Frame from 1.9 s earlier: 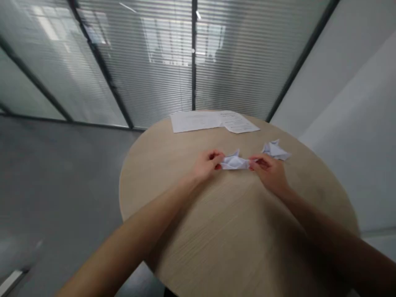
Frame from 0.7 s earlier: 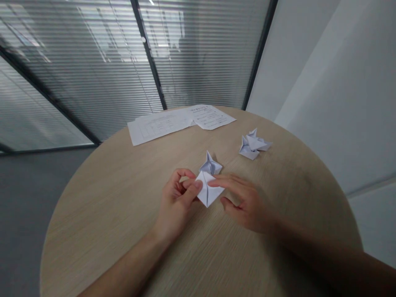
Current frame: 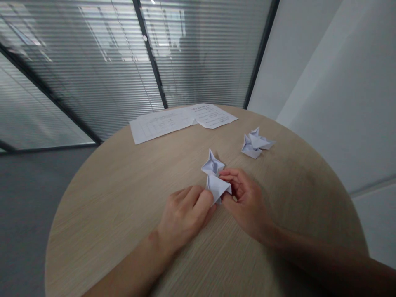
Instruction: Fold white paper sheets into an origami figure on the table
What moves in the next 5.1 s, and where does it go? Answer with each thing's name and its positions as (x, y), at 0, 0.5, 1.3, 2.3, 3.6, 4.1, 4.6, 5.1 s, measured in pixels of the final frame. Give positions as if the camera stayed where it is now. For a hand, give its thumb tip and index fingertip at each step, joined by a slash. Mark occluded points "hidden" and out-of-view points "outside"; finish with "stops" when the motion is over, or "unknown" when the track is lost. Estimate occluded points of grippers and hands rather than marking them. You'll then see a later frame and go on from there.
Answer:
white paper boat / creased sheet: (217, 187) (212, 178) (215, 180) (215, 179) (208, 175) (212, 172) (214, 184) (213, 181)
left hand: (211, 198)/(207, 211) (208, 184)/(203, 183) (209, 192)/(211, 178) (209, 191)/(208, 165) (201, 182)/(198, 167) (202, 182)/(201, 171) (199, 174)/(206, 189) (205, 184)/(204, 169)
right hand: (220, 193)/(218, 177) (221, 184)/(225, 179) (221, 189)/(221, 176) (225, 180)/(215, 179) (220, 186)/(222, 171) (225, 183)/(225, 170) (242, 167)/(225, 187) (226, 186)/(225, 171)

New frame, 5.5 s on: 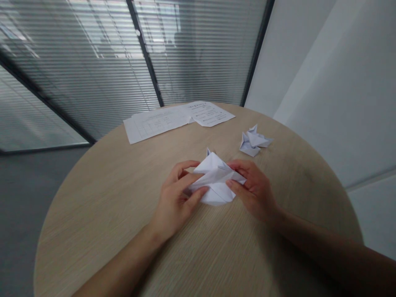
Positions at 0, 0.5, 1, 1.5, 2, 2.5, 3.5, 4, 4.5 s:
white paper boat / creased sheet: (214, 177) (212, 183) (214, 178) (225, 183) (208, 180) (204, 165) (210, 163) stops
left hand: (206, 186)/(209, 179) (202, 180)/(199, 191) (205, 178)/(204, 166) (231, 224)/(202, 158) (184, 190)/(193, 176) (185, 171)/(184, 166) (196, 177)/(191, 159) (193, 182)/(196, 168) (192, 180)/(189, 165)
right hand: (228, 182)/(225, 169) (219, 191)/(220, 190) (237, 188)/(224, 170) (227, 175)/(225, 181) (231, 182)/(228, 174) (230, 175)/(227, 168) (230, 173)/(228, 164) (231, 173)/(229, 165) (232, 173)/(228, 172)

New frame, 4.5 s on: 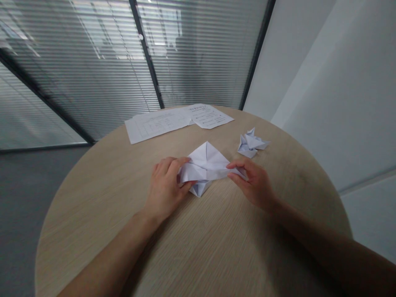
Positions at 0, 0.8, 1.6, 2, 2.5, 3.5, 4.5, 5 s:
white paper boat / creased sheet: (207, 164) (208, 163) (212, 170) (210, 170) (206, 167) (214, 165) (191, 151) (196, 153)
left hand: (192, 179)/(189, 165) (191, 178)/(190, 176) (185, 171)/(183, 169) (188, 179)/(182, 188) (173, 172)/(163, 179) (194, 184)/(199, 166) (151, 152)/(161, 152) (148, 148)/(159, 151)
right hand: (230, 173)/(227, 171) (236, 167)/(235, 172) (242, 164)/(248, 165) (249, 171)/(254, 180) (244, 187)/(239, 191) (246, 157)/(245, 155) (259, 152)/(250, 140) (245, 167)/(233, 158)

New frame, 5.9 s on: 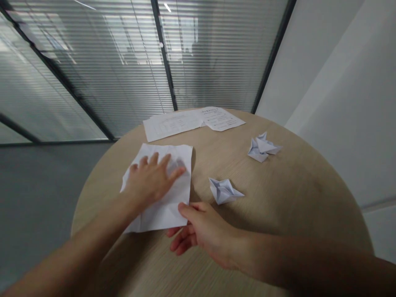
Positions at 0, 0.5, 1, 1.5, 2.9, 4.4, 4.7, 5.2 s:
white paper boat / creased sheet: (161, 188) (151, 177) stops
white paper boat / creased sheet: (224, 191) (222, 190) (222, 184) (222, 188) (225, 182) (218, 176) (219, 177) (221, 177)
left hand: (180, 167)/(169, 155) (179, 175)/(177, 161) (214, 183)/(218, 183) (213, 187)/(217, 187) (219, 191)/(220, 189) (209, 182)/(211, 178) (219, 186)/(216, 164) (216, 181)/(218, 175)
right hand: (178, 209)/(174, 219) (225, 200)/(220, 192) (231, 193)/(223, 195) (228, 188)/(228, 182) (224, 187)/(220, 180) (230, 180)/(223, 180) (225, 186)/(221, 171) (224, 189)/(222, 168)

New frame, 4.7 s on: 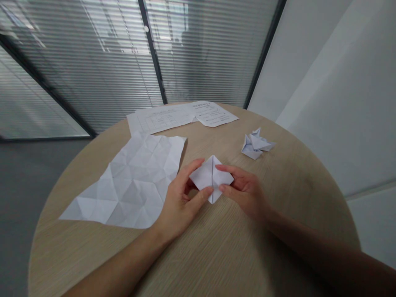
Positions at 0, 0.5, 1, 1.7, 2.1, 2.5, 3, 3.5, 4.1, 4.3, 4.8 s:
white paper boat / creased sheet: (212, 178) (214, 178) (214, 174) (222, 190) (210, 178) (214, 172) (216, 172) (217, 188) (216, 183) (217, 183) (219, 188)
left hand: (211, 188)/(208, 165) (208, 183)/(211, 175) (212, 185)/(203, 162) (211, 201)/(220, 171) (197, 181)/(208, 168) (209, 189)/(208, 185) (204, 184)/(207, 174) (198, 187)/(212, 189) (201, 185)/(205, 171) (202, 185)/(208, 167) (204, 183)/(203, 192)
right hand: (217, 187)/(214, 171) (217, 191)/(215, 168) (219, 179)/(220, 176) (217, 189)/(215, 171) (225, 181)/(218, 175) (224, 181)/(224, 173) (225, 181)/(230, 170) (224, 187)/(222, 172) (227, 179)/(228, 168) (228, 178)/(230, 170) (241, 176)/(226, 173)

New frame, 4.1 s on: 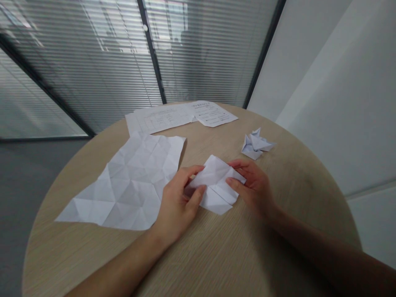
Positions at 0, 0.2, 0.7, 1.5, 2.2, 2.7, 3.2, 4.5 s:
white paper boat / creased sheet: (216, 184) (217, 184) (219, 188) (222, 182) (205, 178) (208, 169) (211, 164) (211, 171)
left hand: (201, 185)/(205, 172) (201, 185)/(208, 168) (204, 184)/(203, 193) (224, 208)/(203, 160) (182, 187)/(190, 171) (198, 186)/(190, 172) (188, 176)/(189, 163) (193, 185)/(196, 175)
right hand: (227, 180)/(228, 168) (228, 179)/(230, 170) (241, 176)/(226, 174) (221, 187)/(221, 184) (229, 180)/(224, 176) (238, 168)/(231, 169) (234, 174)/(234, 159) (235, 174)/(228, 166)

